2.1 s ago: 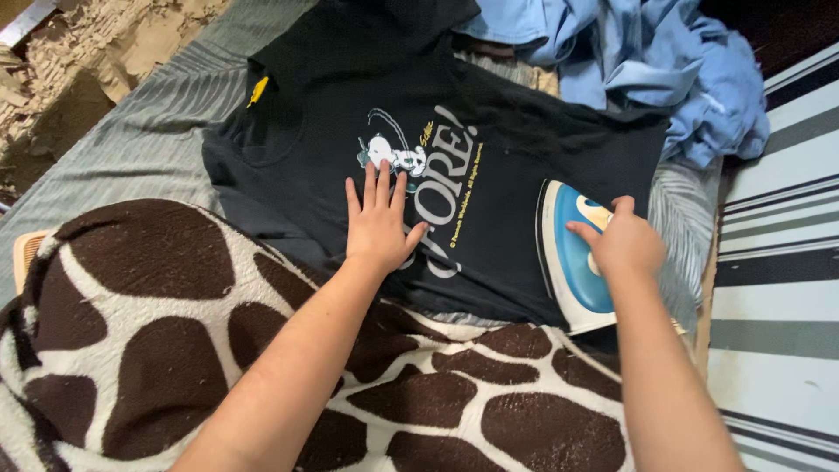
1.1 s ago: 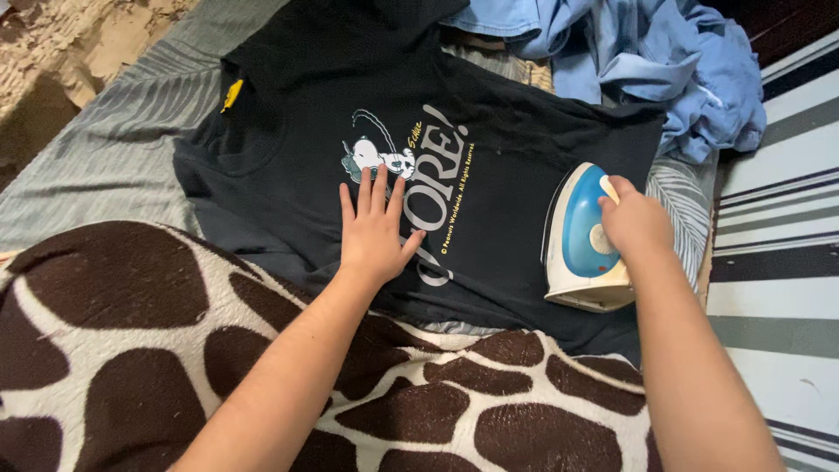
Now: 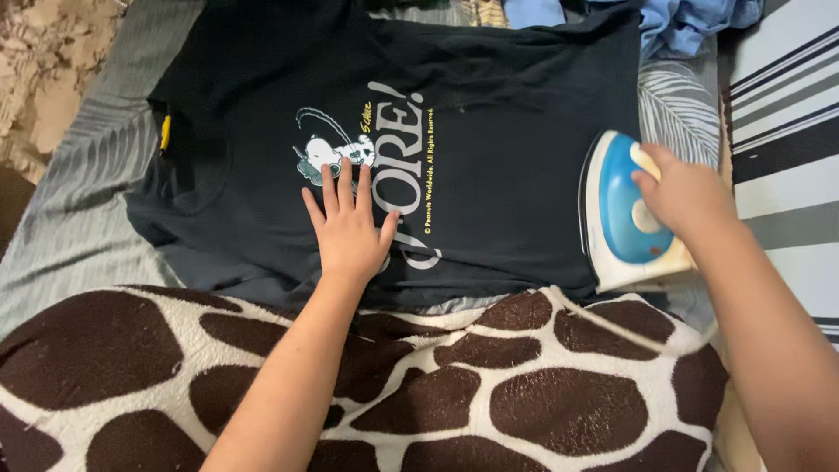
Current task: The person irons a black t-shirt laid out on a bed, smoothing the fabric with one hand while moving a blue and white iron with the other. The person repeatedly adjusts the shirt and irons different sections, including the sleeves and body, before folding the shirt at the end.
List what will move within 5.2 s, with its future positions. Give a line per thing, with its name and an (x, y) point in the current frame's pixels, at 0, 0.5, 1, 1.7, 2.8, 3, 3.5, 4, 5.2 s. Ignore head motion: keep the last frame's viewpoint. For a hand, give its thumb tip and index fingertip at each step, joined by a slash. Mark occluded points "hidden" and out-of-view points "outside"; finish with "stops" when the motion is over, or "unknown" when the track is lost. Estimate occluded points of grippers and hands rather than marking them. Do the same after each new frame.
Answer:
blue and white iron: (629, 212) (623, 193) (757, 238) (744, 298) (749, 317) (756, 318) (725, 311) stops
black Snoopy t-shirt: (393, 157) (393, 157) (393, 157) (393, 157) (393, 157) (393, 157) (393, 157) (401, 140) (411, 136)
left hand: (395, 214)/(363, 167) (392, 222)/(372, 175) (389, 223)/(374, 177) (386, 221)/(375, 176) (386, 220)/(376, 177) (386, 223)/(376, 180) (258, 172)/(245, 130) (232, 175)/(156, 125) (186, 160)/(160, 156)
right hand: (638, 179)/(648, 148) (655, 168)/(687, 140) (823, 275)/outside (776, 353)/(820, 345) (781, 351)/(805, 360) (812, 360)/outside (640, 167)/(678, 140) (613, 201)/(659, 191) (647, 198)/(648, 195)

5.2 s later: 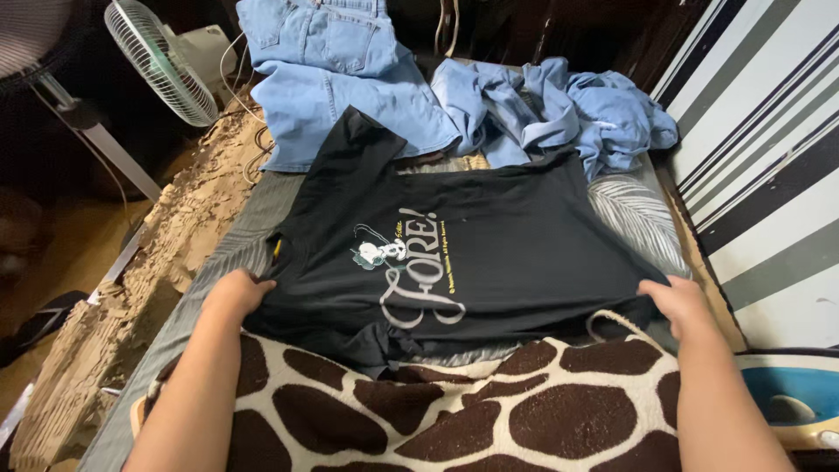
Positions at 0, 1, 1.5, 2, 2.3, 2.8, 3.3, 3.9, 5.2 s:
black Snoopy t-shirt: (433, 256) (431, 277) (431, 275) (437, 262) stops
left hand: (274, 286)/(256, 286) (290, 291)/(260, 286) (253, 289)/(246, 284) (361, 249)/(351, 222) (338, 244)/(318, 218) (346, 240)/(320, 215) (330, 241)/(321, 211) (358, 235)/(369, 219) (276, 290)/(269, 257)
right hand: (639, 286)/(644, 285) (603, 304)/(624, 273) (650, 301)/(665, 292) (395, 260)/(392, 232) (443, 262)/(445, 235) (478, 236)/(483, 213) (424, 249)/(432, 219) (374, 287)/(368, 265) (398, 210)/(414, 187)

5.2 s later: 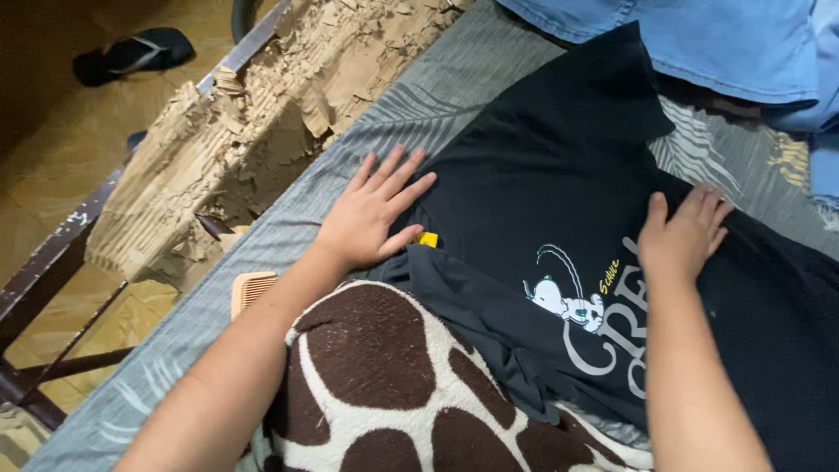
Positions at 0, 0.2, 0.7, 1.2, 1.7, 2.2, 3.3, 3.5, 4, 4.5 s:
black Snoopy t-shirt: (627, 275) (627, 275) (627, 275) (627, 275) (627, 275) (627, 275) (627, 275) (627, 275) (627, 275) (625, 304)
left hand: (421, 230)/(431, 174) (422, 230)/(433, 173) (423, 228)/(434, 173) (423, 228)/(435, 174) (423, 228)/(434, 173) (420, 228)/(432, 170) (436, 220)/(449, 169) (483, 193)/(481, 166) (554, 248)/(573, 189) (551, 238)/(569, 187)
right hand: (640, 185)/(697, 164) (476, 278)/(480, 227) (517, 245)/(544, 189) (563, 219)/(613, 179) (543, 201)/(593, 160) (467, 183)/(489, 131) (604, 304)/(636, 249) (700, 345)/(715, 298) outside outside

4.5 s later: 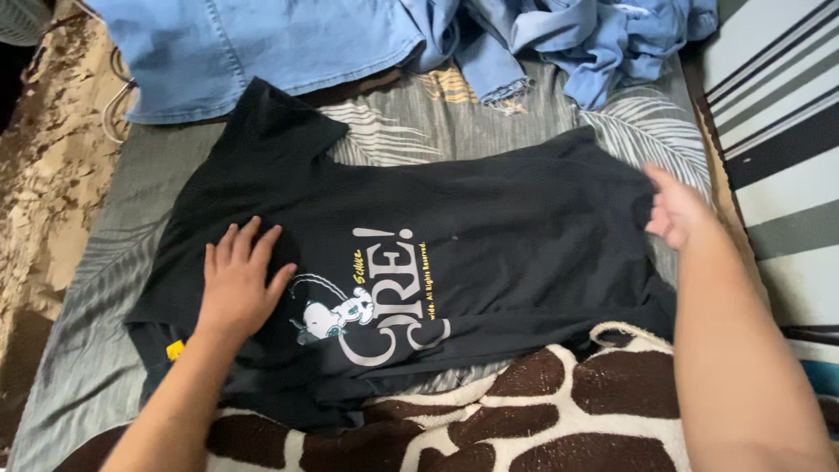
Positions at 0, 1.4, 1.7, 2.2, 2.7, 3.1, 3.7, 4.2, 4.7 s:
black Snoopy t-shirt: (400, 269) (393, 263) (405, 261) (400, 258) (383, 268) (417, 269) (398, 293) (397, 302) (399, 300)
left hand: (292, 271)/(272, 227) (340, 167)/(330, 160) (331, 159)/(329, 156) (323, 155)/(318, 154) (317, 160)/(318, 145) (419, 387)/(436, 306) (395, 380)/(398, 369) (384, 393)/(410, 368) (392, 360)/(390, 350)
right hand: (646, 168)/(630, 181) (585, 145)/(588, 152) (651, 120)/(626, 107) (604, 169)/(649, 122) (598, 248)/(636, 217) (614, 255)/(637, 229) (642, 270)/(662, 251) (649, 281)/(672, 262) (630, 200)/(650, 187)

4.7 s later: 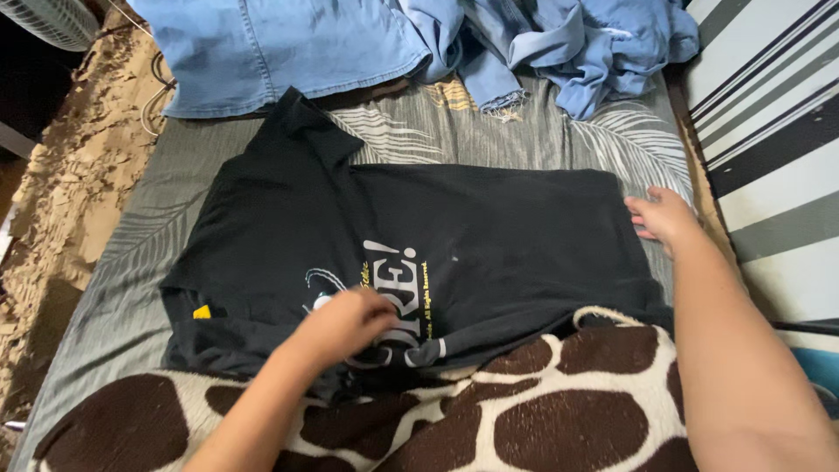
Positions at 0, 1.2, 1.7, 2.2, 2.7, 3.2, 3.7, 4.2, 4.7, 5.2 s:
black Snoopy t-shirt: (404, 269) (417, 237) (413, 231) (410, 243) (405, 254) (411, 256) (397, 244) (369, 233) (389, 243) (404, 258)
left hand: (394, 321)/(394, 314) (329, 149)/(333, 145) (325, 132)/(320, 130) (361, 180)/(341, 139) (327, 218)/(309, 178) (248, 167)/(221, 147) (208, 119)/(206, 122) (222, 158)/(208, 142) (346, 213)/(329, 165) (374, 231)/(361, 190)
right hand: (629, 201)/(650, 192) (675, 138)/(675, 125) (640, 210)/(662, 143) (608, 215)/(650, 194) (652, 235)/(662, 226) (430, 191)/(434, 158) (320, 126)/(335, 127) (323, 110)/(339, 96) (532, 181)/(543, 157) (619, 182)/(625, 183)

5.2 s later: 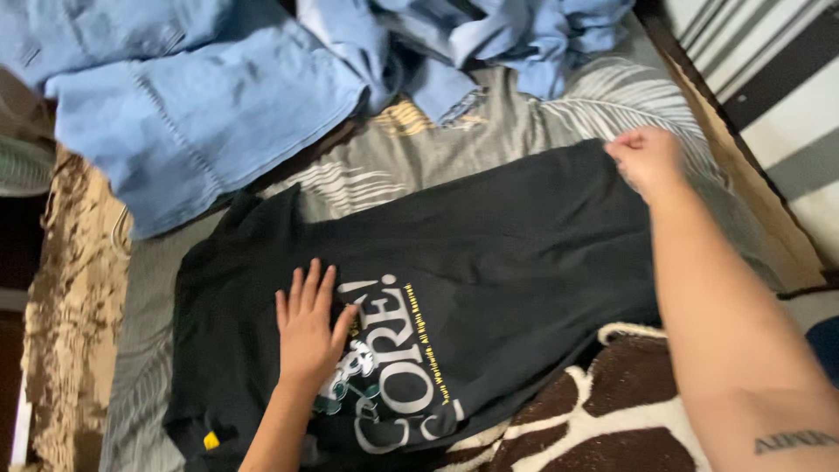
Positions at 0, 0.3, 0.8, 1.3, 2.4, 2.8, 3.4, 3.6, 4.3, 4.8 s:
black Snoopy t-shirt: (400, 315) (416, 319) (418, 301) (418, 302) (416, 313) (416, 313) (387, 317) (389, 312) (393, 308) (405, 303)
left hand: (355, 307)/(329, 268) (386, 251)/(373, 228) (390, 211)/(386, 207) (402, 217)/(397, 216) (373, 313)/(350, 282) (372, 313)/(351, 281) (520, 356)/(538, 312) (561, 347)/(577, 300) (421, 280)/(419, 243) (351, 285)/(316, 249)
right hand: (604, 154)/(611, 152) (599, 151)/(607, 152) (589, 156)/(621, 126) (582, 147)/(601, 144) (512, 227)/(546, 179) (461, 292)/(460, 254) (595, 333)/(630, 333) (647, 358)/(647, 358) (650, 359)/(652, 356) (397, 273)/(395, 237)

